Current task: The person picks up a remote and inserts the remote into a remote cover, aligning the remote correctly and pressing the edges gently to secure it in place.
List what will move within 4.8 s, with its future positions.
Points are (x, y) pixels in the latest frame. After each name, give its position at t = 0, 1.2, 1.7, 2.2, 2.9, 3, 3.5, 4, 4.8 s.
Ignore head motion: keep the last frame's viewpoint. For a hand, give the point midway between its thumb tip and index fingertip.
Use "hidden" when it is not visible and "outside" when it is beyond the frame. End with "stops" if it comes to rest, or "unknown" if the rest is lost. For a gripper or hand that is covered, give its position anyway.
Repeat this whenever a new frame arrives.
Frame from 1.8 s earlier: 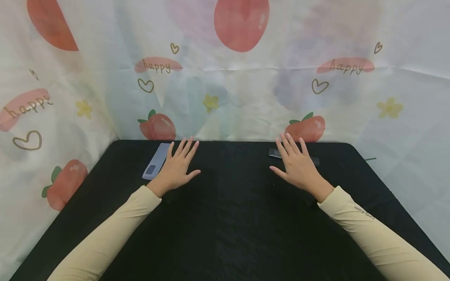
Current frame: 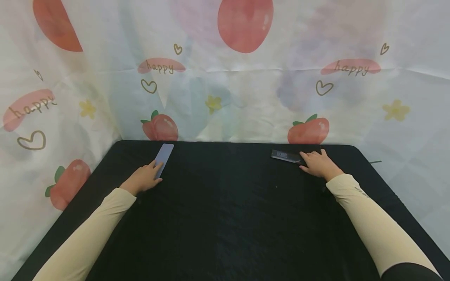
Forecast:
black remote control: (296, 159) (296, 159) (296, 159) (297, 159) (296, 158) (296, 158) (285, 158) (269, 164) (251, 174)
translucent pale blue remote cover: (160, 162) (168, 164) (171, 168) (171, 171) (175, 177) (175, 176) (183, 181) (192, 183) (206, 185)
left hand: (171, 170) (179, 165) (182, 169) (180, 171) (184, 176) (185, 177) (193, 181) (203, 184) (216, 185)
right hand: (307, 159) (307, 160) (307, 161) (306, 159) (307, 158) (306, 158) (296, 159) (279, 164) (260, 173)

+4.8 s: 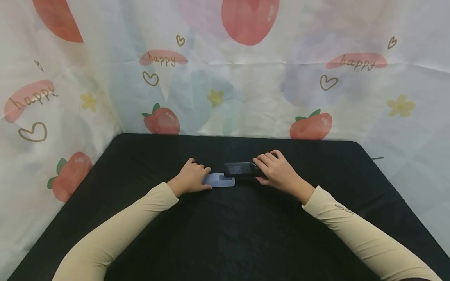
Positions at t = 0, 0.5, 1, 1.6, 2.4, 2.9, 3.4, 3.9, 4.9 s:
black remote control: (253, 169) (251, 173) (250, 175) (250, 176) (250, 177) (249, 179) (247, 182) (244, 182) (248, 176)
left hand: (218, 180) (220, 179) (227, 176) (227, 173) (229, 171) (231, 179) (231, 180) (232, 181) (234, 176)
right hand: (263, 168) (261, 173) (260, 174) (260, 177) (260, 177) (259, 180) (258, 182) (253, 184) (256, 177)

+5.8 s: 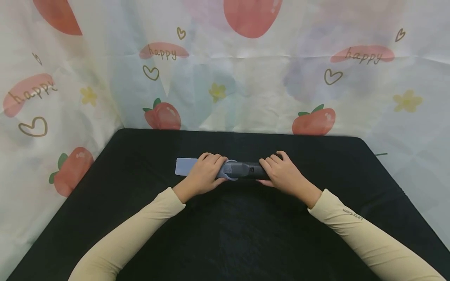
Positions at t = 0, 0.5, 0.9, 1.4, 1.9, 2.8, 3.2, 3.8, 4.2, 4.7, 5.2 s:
black remote control: (252, 170) (250, 169) (250, 170) (248, 170) (248, 166) (247, 167) (249, 165) (249, 166) (247, 166) (246, 163) (244, 158)
translucent pale blue remote cover: (207, 168) (207, 168) (209, 168) (211, 168) (211, 164) (213, 165) (218, 165) (220, 165) (220, 164) (220, 158) (226, 147)
left hand: (236, 169) (236, 168) (239, 168) (240, 170) (236, 165) (238, 165) (233, 164) (235, 166) (235, 165) (236, 155) (234, 155)

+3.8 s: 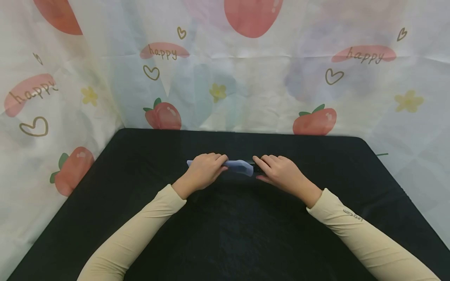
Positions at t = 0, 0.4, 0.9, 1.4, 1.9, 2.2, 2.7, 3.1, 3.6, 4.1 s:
black remote control: (250, 166) (248, 166) (246, 163) (244, 158) (241, 155) (241, 155) (240, 154) (236, 154) stops
translucent pale blue remote cover: (220, 165) (220, 164) (220, 158) (226, 148) (225, 142) (225, 140) (226, 142) (224, 143) (220, 140) (219, 144)
left hand: (235, 166) (236, 165) (236, 155) (235, 155) (232, 156) (231, 154) (238, 160) (239, 163) (231, 154) (238, 157)
right hand: (263, 168) (263, 163) (263, 165) (263, 166) (257, 164) (257, 163) (260, 163) (257, 161) (255, 163) (254, 165)

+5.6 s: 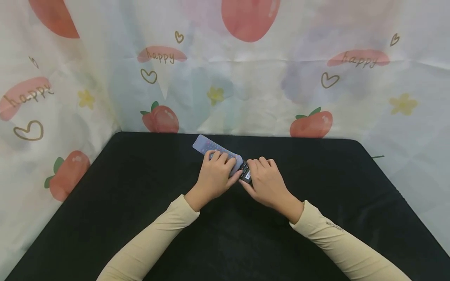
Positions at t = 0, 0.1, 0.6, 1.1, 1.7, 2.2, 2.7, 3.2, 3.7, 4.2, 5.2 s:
black remote control: (229, 161) (232, 159) (235, 158) (237, 161) (236, 162) (235, 168) (231, 168) (228, 171) (232, 156) stops
translucent pale blue remote cover: (218, 153) (222, 152) (225, 152) (227, 155) (227, 157) (224, 162) (219, 159) (216, 165) (222, 151) (226, 146) (225, 151)
left hand: (244, 168) (243, 169) (239, 169) (241, 171) (245, 174) (244, 174) (247, 169) (251, 174) (245, 170) (237, 162) (237, 157)

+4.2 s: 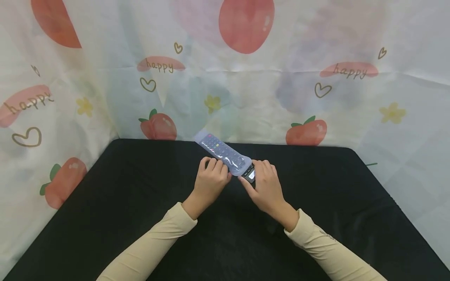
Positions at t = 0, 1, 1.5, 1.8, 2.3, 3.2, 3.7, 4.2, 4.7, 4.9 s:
black remote control: (231, 159) (230, 162) (233, 168) (231, 171) (232, 171) (231, 167) (227, 171) (230, 164) (232, 156) (233, 157)
translucent pale blue remote cover: (223, 152) (222, 157) (218, 165) (218, 169) (218, 167) (219, 161) (217, 166) (219, 156) (220, 145) (222, 145)
right hand: (252, 170) (252, 170) (259, 172) (263, 169) (258, 176) (259, 175) (256, 183) (252, 178) (254, 169) (255, 169)

